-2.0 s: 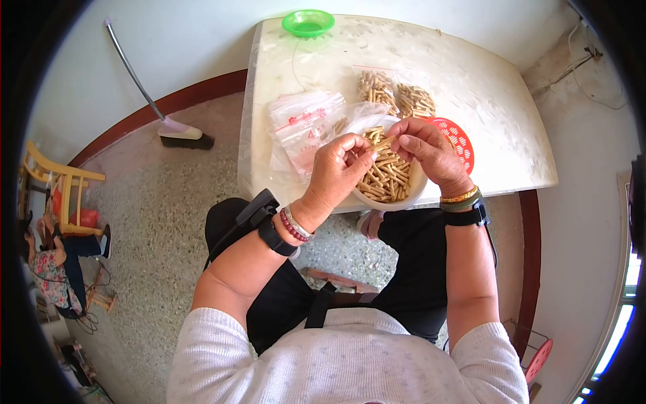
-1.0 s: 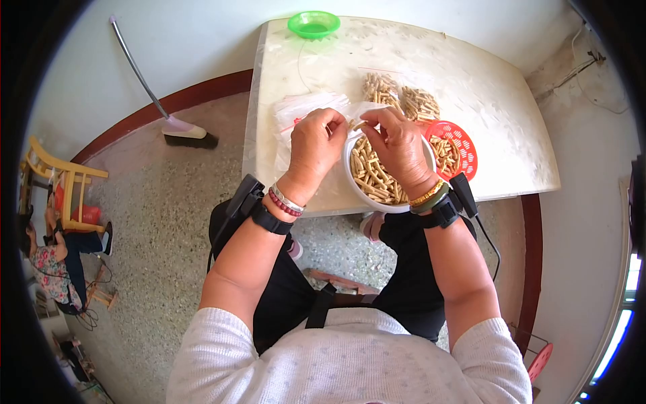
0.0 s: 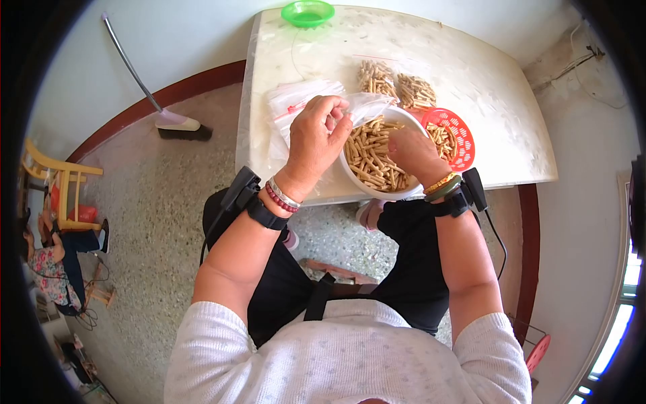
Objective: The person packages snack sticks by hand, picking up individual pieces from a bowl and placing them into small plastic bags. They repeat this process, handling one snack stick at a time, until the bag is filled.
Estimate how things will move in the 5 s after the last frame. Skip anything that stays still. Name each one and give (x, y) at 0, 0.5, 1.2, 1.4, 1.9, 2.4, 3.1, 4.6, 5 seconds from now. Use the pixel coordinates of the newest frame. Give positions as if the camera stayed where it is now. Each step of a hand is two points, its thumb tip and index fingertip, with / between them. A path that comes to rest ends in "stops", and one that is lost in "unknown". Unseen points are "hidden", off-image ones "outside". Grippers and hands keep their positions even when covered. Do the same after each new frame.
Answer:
tan snack stick: hidden hidden (372, 123) (372, 124) (386, 110) (354, 110) hidden hidden hidden
left hand: (348, 118)/(345, 106) (360, 128)/(362, 116) (353, 114)/(347, 121) (355, 117)/(350, 124) (345, 111)/(335, 106) (338, 109)/(336, 109) (346, 114)/(342, 101) (376, 142)/(372, 143) (374, 143)/(367, 138)
right hand: (397, 150)/(397, 146) (393, 137)/(390, 141) (396, 130)/(389, 127) (391, 134)/(386, 126) (398, 116)/(398, 115) (368, 113)/(373, 108) (381, 146)/(385, 146) (407, 125)/(400, 115) (398, 128)/(396, 123)

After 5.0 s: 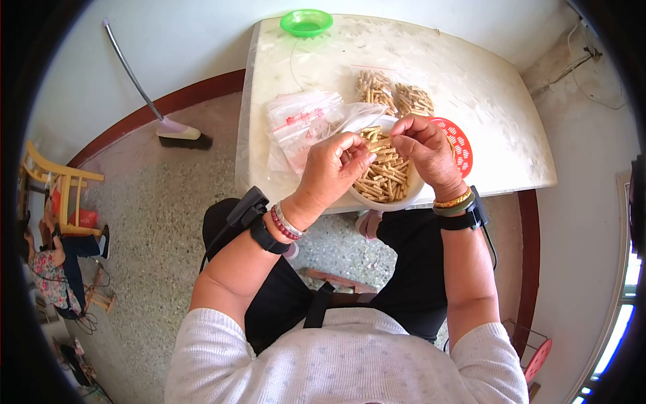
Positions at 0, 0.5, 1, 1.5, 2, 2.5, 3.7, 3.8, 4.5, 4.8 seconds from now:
tan snack stick: (381, 143) (380, 126) (354, 119) (337, 125) hidden hidden hidden hidden hidden hidden
tan snack stick: hidden hidden hidden hidden hidden hidden (379, 144) (379, 146) (383, 117) (346, 123)
left hand: (371, 155)/(363, 151) (337, 122)/(329, 118) (336, 120)/(331, 119) (329, 109)/(326, 111) (344, 125)/(339, 111) (335, 119)/(333, 108) (373, 158)/(366, 159) (371, 159)/(364, 159) (337, 119)/(324, 111) (335, 121)/(330, 121)
right hand: (394, 141)/(392, 136) (394, 125)/(395, 125) (364, 124)/(371, 120) (394, 112)/(392, 105) (375, 148)/(370, 146) (378, 142)/(375, 142) (400, 137)/(389, 127) (399, 142)/(387, 132) (396, 116)/(392, 108) (358, 128)/(356, 117)

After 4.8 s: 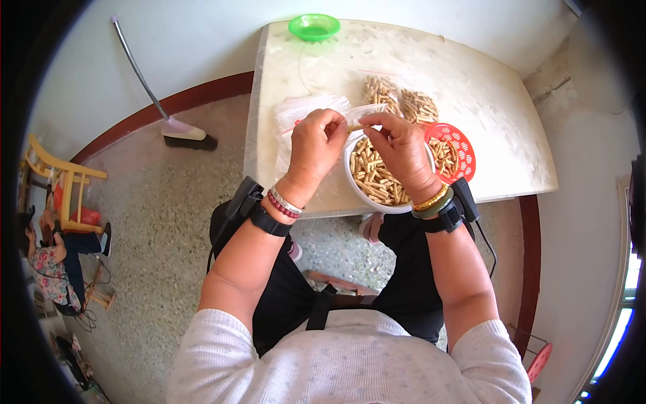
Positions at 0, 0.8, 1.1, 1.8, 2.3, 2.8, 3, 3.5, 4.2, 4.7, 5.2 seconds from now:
clear zip bag: (353, 117) (356, 121) (351, 129) (346, 138) (346, 141) (346, 141) (346, 141) (346, 141) (346, 141) (346, 141) (352, 128)
tan snack stick: hidden hidden hidden hidden hidden hidden hidden (387, 162) (385, 164) (396, 147) (373, 130)
left hand: (345, 124)/(341, 125) (351, 120)/(342, 108) (345, 116)/(341, 109) (335, 111)/(335, 107) (407, 206)/(390, 203) (377, 160)/(384, 175) (380, 161)/(386, 179) (385, 169)/(381, 177) (384, 166)/(381, 176) (390, 178)/(386, 170) (348, 136)/(345, 127)
right hand: (367, 132)/(365, 122) (380, 152)/(377, 149) (372, 162)/(370, 163) (390, 145)/(393, 140) (402, 157)/(403, 157) (403, 154)/(399, 155) (398, 158)/(394, 158) (419, 137)/(410, 138) (393, 158)/(388, 157) (405, 137)/(400, 142) (388, 127)/(385, 121)

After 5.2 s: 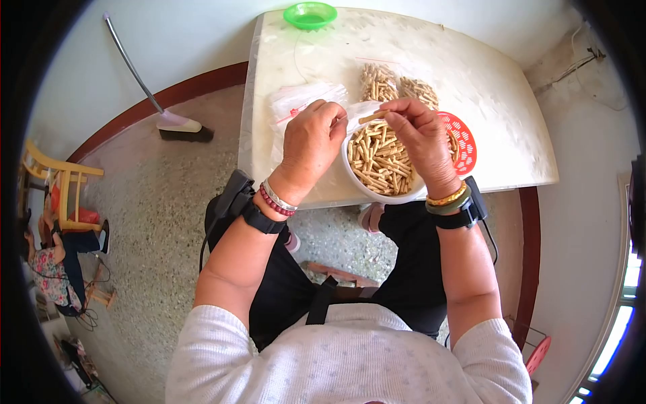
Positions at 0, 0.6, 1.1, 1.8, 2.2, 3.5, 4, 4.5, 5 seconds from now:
clear zip bag: (349, 116) (338, 116) (359, 109) (352, 122) (358, 128) (335, 126) (347, 116) (358, 122) (355, 128)
tan snack stick: hidden hidden (402, 117) (372, 121) (371, 116) hidden hidden hidden hidden
left hand: (345, 125)/(341, 114) (332, 101)/(329, 105) (350, 113)/(347, 100) (372, 130)/(357, 118) (362, 124)/(350, 121) (330, 101)/(327, 103) (340, 108)/(338, 98) (361, 119)/(352, 106) (349, 111)/(344, 101)
right hand: (387, 114)/(383, 108) (353, 112)/(355, 101) (407, 103)/(396, 94) (390, 111)/(387, 110) (399, 104)/(395, 93) (345, 115)/(347, 101) (378, 106)/(370, 99) (397, 165)/(397, 162) (394, 175)/(397, 169)

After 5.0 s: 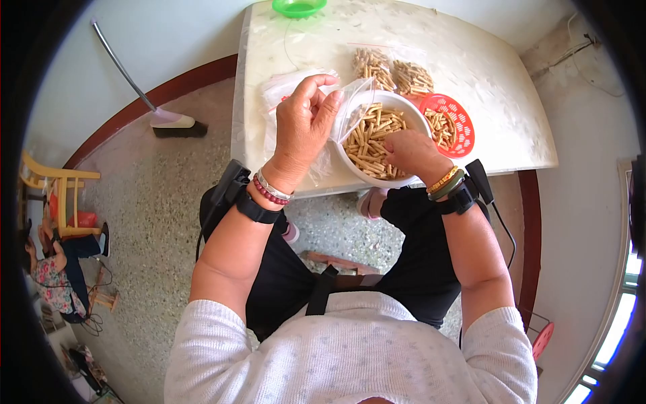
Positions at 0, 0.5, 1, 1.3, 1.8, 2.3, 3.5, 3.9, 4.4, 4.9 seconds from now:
clear zip bag: (345, 109) (335, 112) (335, 112) (335, 112) (335, 112) (335, 112) (335, 112) (335, 112) (322, 124) (318, 109)
tan snack stick: hidden hidden (408, 117) (388, 135) (382, 138) (373, 136) (381, 128) (375, 128) (339, 119) hidden
tan snack stick: hidden hidden (421, 91) (397, 106) (415, 97) (419, 113) (431, 113) (418, 120) hidden hidden
left hand: (340, 93)/(334, 84) (386, 152)/(383, 142) (399, 167)/(408, 169) (376, 134)/(392, 134) (378, 142)/(379, 139) (373, 139)/(374, 133) (370, 132)/(375, 131) (373, 131)/(377, 128) (322, 111)/(316, 104) (305, 90)/(304, 86)
right hand: (391, 159)/(393, 153) (393, 117)/(392, 120) (421, 102)/(415, 105) (399, 122)/(397, 123) (412, 110)/(405, 116) (409, 109)/(406, 122) (410, 108)/(400, 116) (389, 121)/(389, 126) (351, 122)/(353, 113) (352, 112)/(358, 107)

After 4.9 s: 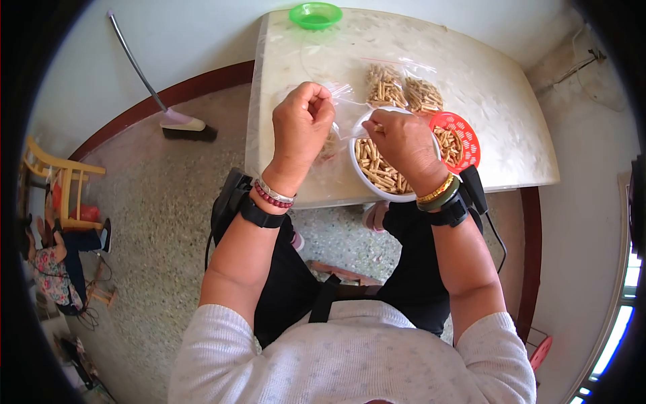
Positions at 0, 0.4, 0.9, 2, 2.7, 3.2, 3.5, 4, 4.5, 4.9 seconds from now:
clear zip bag: (341, 121) (352, 116) (370, 119) (361, 112) (352, 120) (359, 116) (366, 118) (374, 122) (378, 114) (384, 108)
tan snack stick: hidden hidden (405, 111) (374, 114) hidden hidden hidden hidden hidden hidden
tan snack stick: hidden hidden hidden hidden hidden hidden hidden hidden (411, 122) (394, 123)
left hand: (326, 102)/(325, 98) (330, 102)/(334, 94) (355, 114)/(352, 103) (350, 122)/(350, 101) (333, 107)/(338, 87) (337, 107)/(339, 90) (347, 118)/(351, 102) (358, 119)/(356, 103) (365, 118)/(363, 115) (379, 130)/(372, 125)
right hand: (368, 126)/(374, 121) (382, 123)/(380, 107) (391, 121)/(384, 116) (385, 117)/(383, 110) (372, 114)/(354, 103) (380, 121)/(374, 113) (411, 119)/(409, 116) (398, 156)/(396, 157) (423, 114)/(418, 110) (406, 120)/(400, 113)

